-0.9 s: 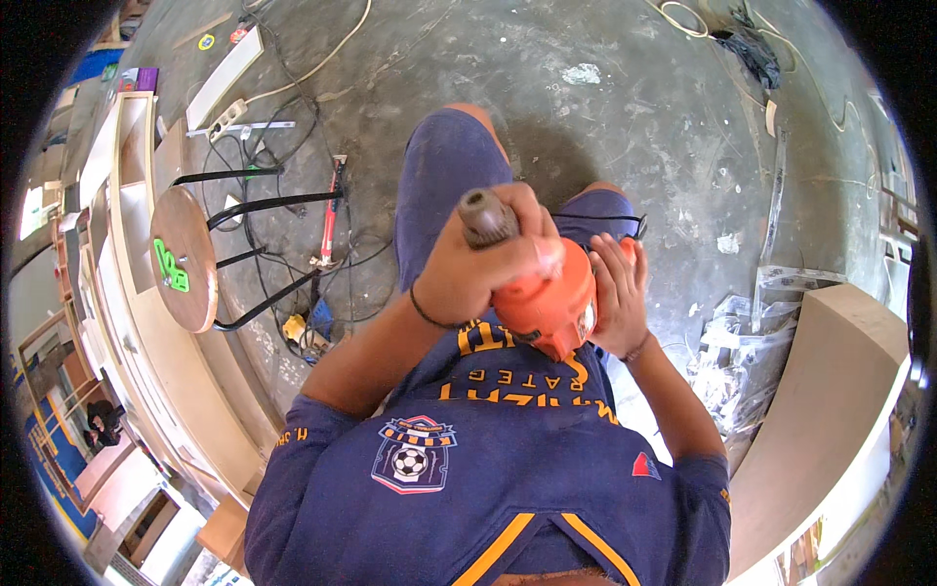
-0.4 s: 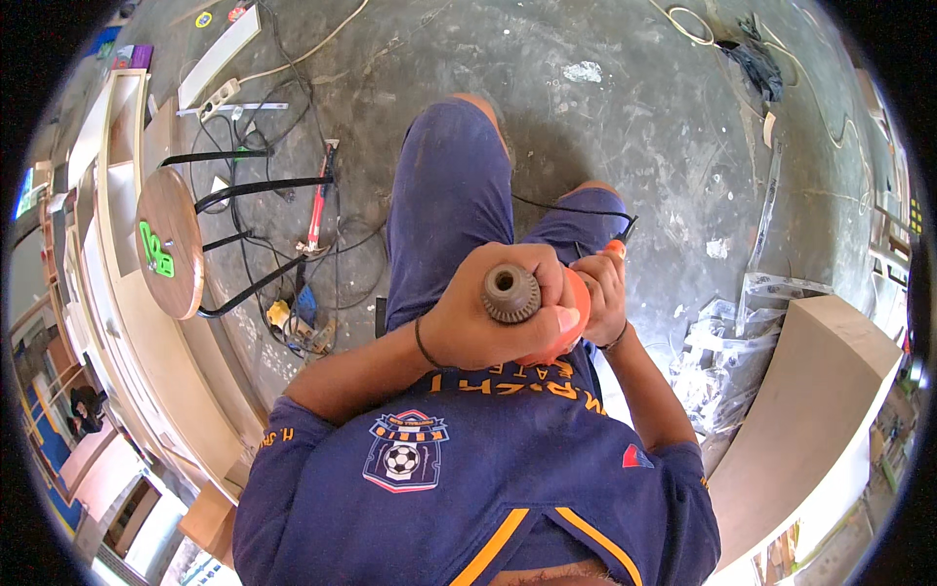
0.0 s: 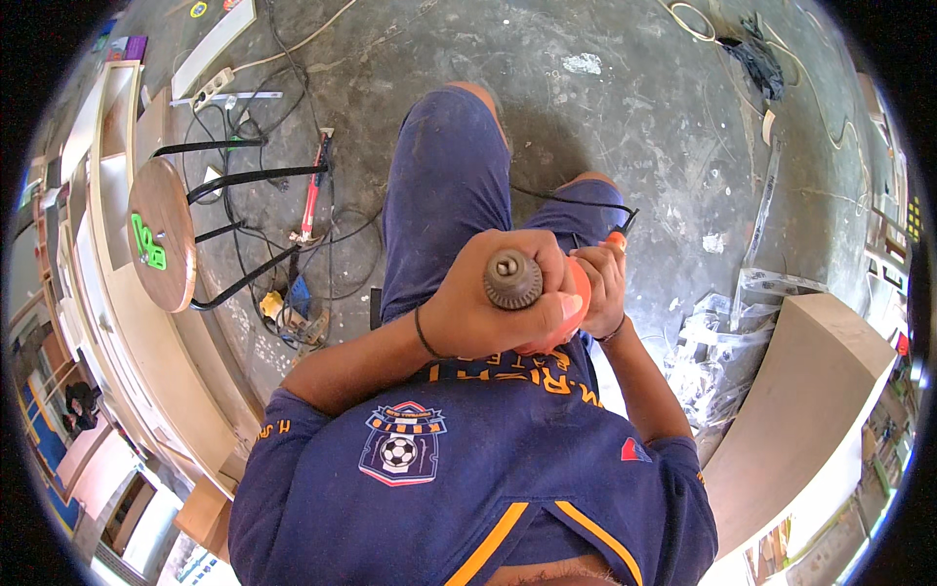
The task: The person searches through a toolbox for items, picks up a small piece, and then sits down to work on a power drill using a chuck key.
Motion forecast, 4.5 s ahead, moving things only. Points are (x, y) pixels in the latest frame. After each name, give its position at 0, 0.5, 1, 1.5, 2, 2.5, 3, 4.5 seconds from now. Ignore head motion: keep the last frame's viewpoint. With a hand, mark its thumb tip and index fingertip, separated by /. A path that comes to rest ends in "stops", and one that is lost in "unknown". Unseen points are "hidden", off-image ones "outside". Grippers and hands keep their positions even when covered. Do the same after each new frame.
orange power drill: (564, 292) (536, 286) (491, 240) (426, 292) (409, 381) (393, 344) (371, 339) (483, 242)
metal chuck key: hidden hidden hidden hidden (583, 180) (506, 186) (161, 212) (161, 224)
left hand: (555, 303)/(535, 298) (549, 255)/(529, 256) (496, 191)/(482, 205) (405, 237)/(396, 255) (397, 356)/(386, 364) (380, 317)/(373, 329) (393, 328)/(387, 341) (402, 336)/(416, 339)
right hand: (556, 290)/(572, 260) (548, 298)/(568, 249) (567, 270)/(577, 249) (586, 251)/(590, 245) (588, 181)/(584, 179) (511, 163)/(500, 163) (170, 218)/(160, 189) (482, 232)/(494, 227)

